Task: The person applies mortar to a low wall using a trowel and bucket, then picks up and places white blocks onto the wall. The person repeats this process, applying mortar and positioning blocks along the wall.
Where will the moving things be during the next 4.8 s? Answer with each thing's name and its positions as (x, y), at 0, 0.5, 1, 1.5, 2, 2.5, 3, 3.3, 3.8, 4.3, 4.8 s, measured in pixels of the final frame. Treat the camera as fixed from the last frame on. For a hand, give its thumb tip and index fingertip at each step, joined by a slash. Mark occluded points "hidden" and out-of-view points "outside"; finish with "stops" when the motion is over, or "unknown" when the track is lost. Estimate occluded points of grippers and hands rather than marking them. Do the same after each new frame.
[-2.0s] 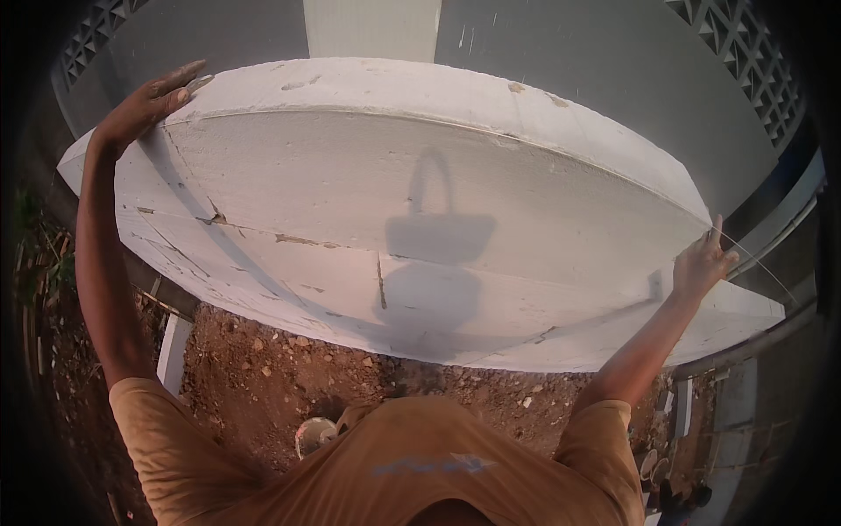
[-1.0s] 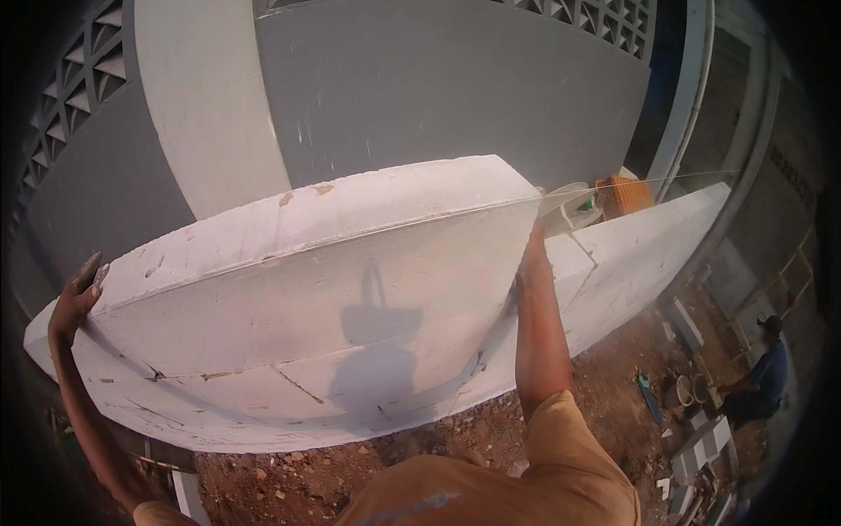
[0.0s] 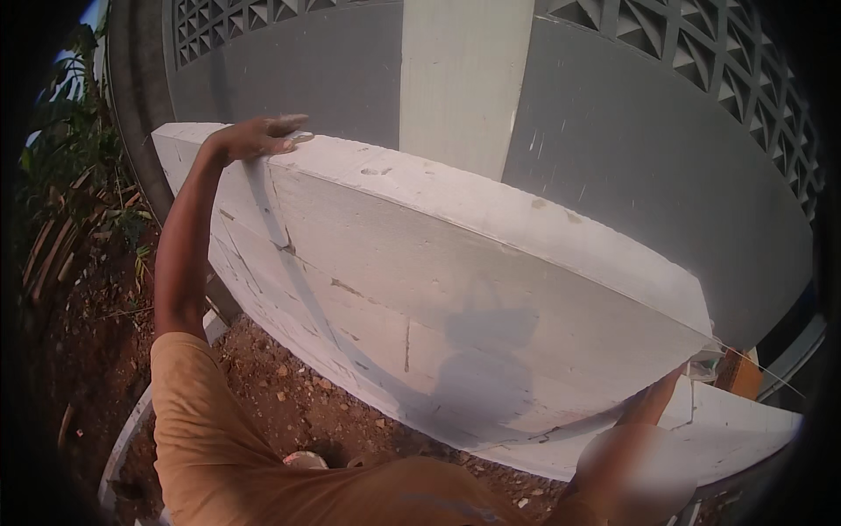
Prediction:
orange mortar bucket: (305, 463) (305, 463) (305, 463) (305, 463) (305, 463) (310, 482) (307, 502) outside outside hidden hidden
trowel with pale handle: hidden hidden (306, 491) (306, 491) (306, 491) (311, 484) (302, 499) outside outside outside outside
large white block: (480, 263) (661, 401) stops
left hand: (292, 155)/(300, 119) (281, 389)/(280, 387) (342, 515)/(337, 511) outside outside (327, 493)/(333, 498) (312, 509)/(313, 517) outside outside unknown
right hand: (719, 332)/(704, 297) (581, 451)/(552, 430) (485, 465)/(489, 464) (351, 437)/(352, 433) (309, 493)/(316, 490) (307, 484)/(313, 486) (302, 491)/(303, 501) (315, 516)/outside outside outside outside

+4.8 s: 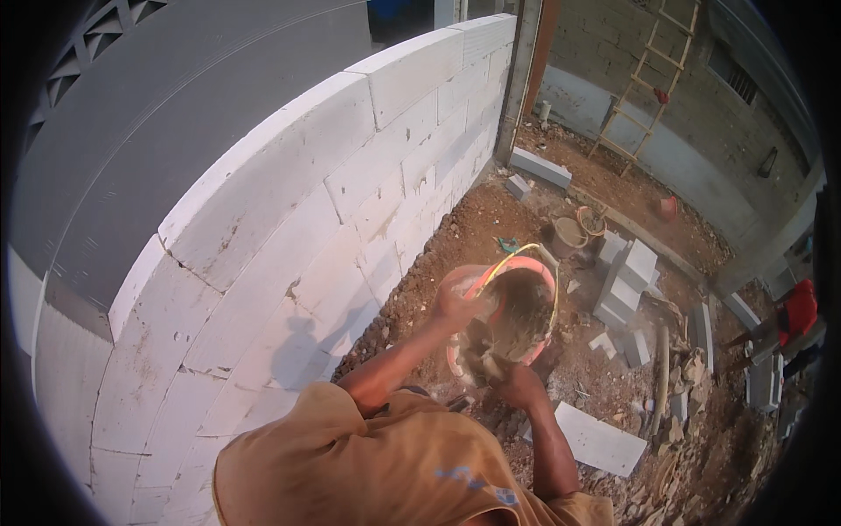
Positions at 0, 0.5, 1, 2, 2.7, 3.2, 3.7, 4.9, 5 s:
orange mortar bucket: (502, 316) (512, 263) (495, 216) (476, 192) (467, 167) (454, 194) (416, 254) (384, 384) (380, 383)
trowel with pale handle: (486, 355) (509, 292) (516, 220) (493, 204) (473, 207) (469, 222) (443, 261) (415, 363) (397, 369)
left hand: (486, 299)/(484, 274) (480, 256)/(474, 244) (485, 218)/(475, 207) (451, 198)/(444, 192) (453, 180)/(439, 176) (443, 215)/(427, 213) (401, 271)/(381, 271) (383, 397)/(364, 405) (381, 398)/(362, 406)
right hand: (491, 380)/(498, 355) (527, 323)/(522, 298) (548, 233)/(529, 219) (506, 204)/(502, 209) (489, 208)/(479, 209) (492, 218)/(477, 215) (464, 257)/(446, 259) (426, 353)/(404, 357) (421, 352)/(399, 357)

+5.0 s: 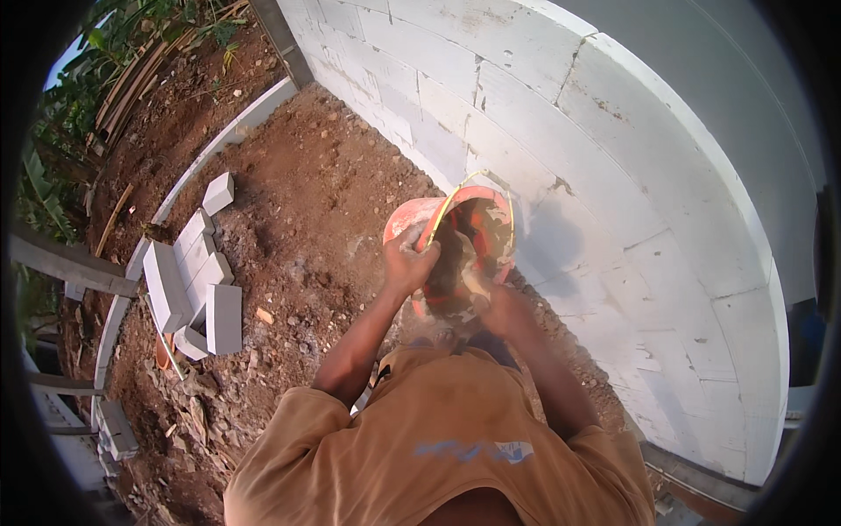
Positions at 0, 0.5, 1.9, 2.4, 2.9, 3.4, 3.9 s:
orange mortar bucket: (453, 246) (488, 210) (399, 199) (385, 200) (397, 191) (440, 162) (478, 158)
trowel with pale handle: (465, 272) (492, 255) outside (606, 12) outside (481, 155) (494, 185)
left hand: (437, 243)/(434, 222) (482, 215)/(476, 197) (381, 195)/(377, 183) (370, 200)/(368, 189) (382, 185)/(380, 173) (426, 153)/(424, 139) (454, 147)/(451, 129)
right hand: (476, 302)/(477, 278) (505, 275)/(509, 255) outside (646, 46)/(646, 34) (621, 33)/(622, 15) (529, 189)/(520, 162) (527, 216)/(521, 204)

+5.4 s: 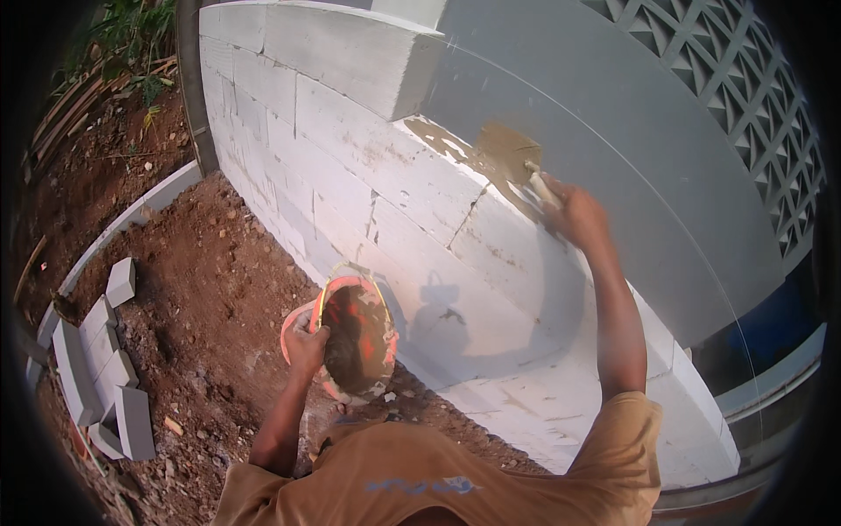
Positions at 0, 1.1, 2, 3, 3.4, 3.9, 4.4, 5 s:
orange mortar bucket: (346, 338) (385, 333) (390, 358) (358, 376) (383, 367) (416, 382) (490, 405) (473, 431)
trowel with pale handle: (516, 158) (400, 357) (618, 264) (534, 255) (396, 406) (436, 391) (648, 289) (684, 335)
left hand: (325, 327)/(324, 311) (368, 328)/(364, 310) (359, 349)/(355, 332) (348, 362)/(347, 347) (383, 375)/(381, 358) (388, 374)/(385, 353) (457, 405)/(448, 385) (447, 427)/(442, 412)
right hand: (547, 205)/(551, 177) (430, 389)/(423, 375) (649, 312)/(652, 290) (561, 334)/(567, 297) (409, 432)/(403, 407) (468, 444)/(466, 419) (676, 333)/(674, 305) (700, 376)/(705, 352)

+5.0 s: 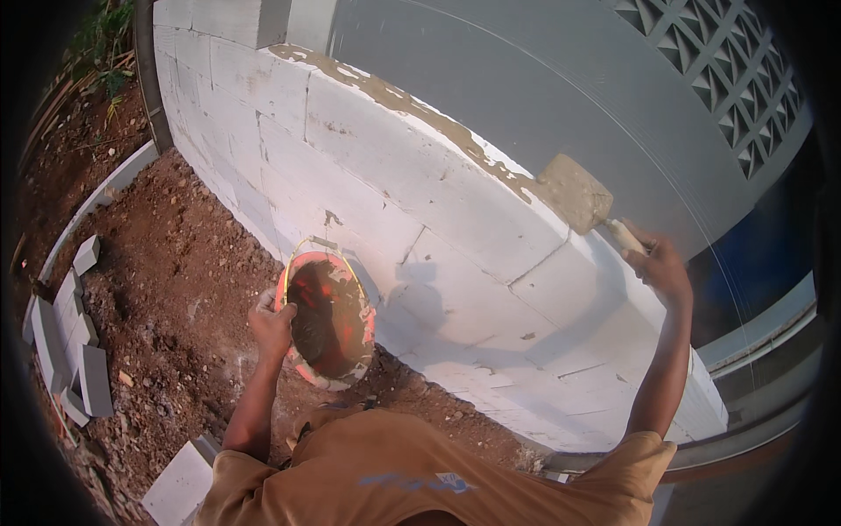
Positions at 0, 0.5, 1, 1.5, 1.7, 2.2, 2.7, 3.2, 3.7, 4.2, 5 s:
orange mortar bucket: (325, 318) (304, 327) (283, 335) (299, 330) (296, 332) (329, 334) (341, 334) (415, 338) (408, 380) (404, 376) (417, 393)
trowel with pale handle: (585, 201) (519, 131) (588, 210) (611, 233) (609, 234) (371, 342) (360, 354) (605, 207) (638, 246) (619, 243) (448, 378)
left hand: (292, 307)/(288, 290) (275, 318)/(271, 298) (261, 327)/(259, 310) (274, 323)/(273, 306) (277, 321)/(277, 305) (324, 328)/(322, 308) (320, 323)/(318, 305) (368, 332)/(359, 308) (375, 368)/(366, 351) (370, 370)/(363, 354) (418, 392)/(414, 374)
right hand: (625, 256)/(626, 227) (563, 179)/(560, 153) (624, 281)/(629, 242) (636, 309)/(646, 269) (635, 311)/(643, 271) (393, 368)/(382, 345) (394, 411)/(393, 383) (639, 273)/(631, 242) (660, 303)/(663, 272) (646, 302)/(652, 266) (476, 401)/(462, 380)

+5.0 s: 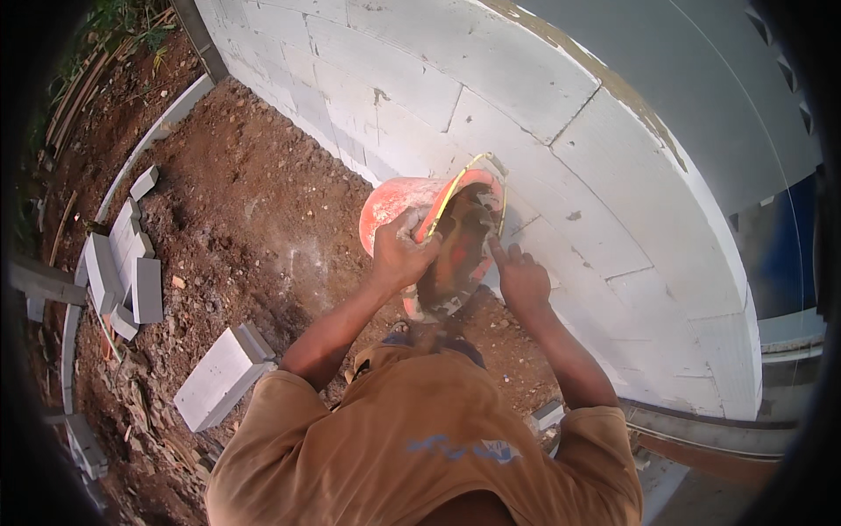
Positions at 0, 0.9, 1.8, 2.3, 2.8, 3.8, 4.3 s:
orange mortar bucket: (436, 237) (535, 239) (500, 265) (501, 276) (516, 279) (560, 308) (540, 316)
trowel with pale handle: (480, 241) (666, 142) (724, 159) (693, 131) (525, 299) (740, 213) (748, 256)
left hand: (436, 234)/(435, 214) (487, 225)/(477, 200) (465, 255)/(456, 239) (471, 269)/(463, 250) (521, 293)/(523, 271) (519, 297)/(516, 273) (506, 306)/(504, 291)
right hand: (508, 272)/(494, 245) (705, 225)/(696, 184) (740, 227)/(743, 191) (715, 201)/(719, 165) (533, 326)/(532, 298) (753, 287)/(756, 250) (761, 319)/(766, 287)

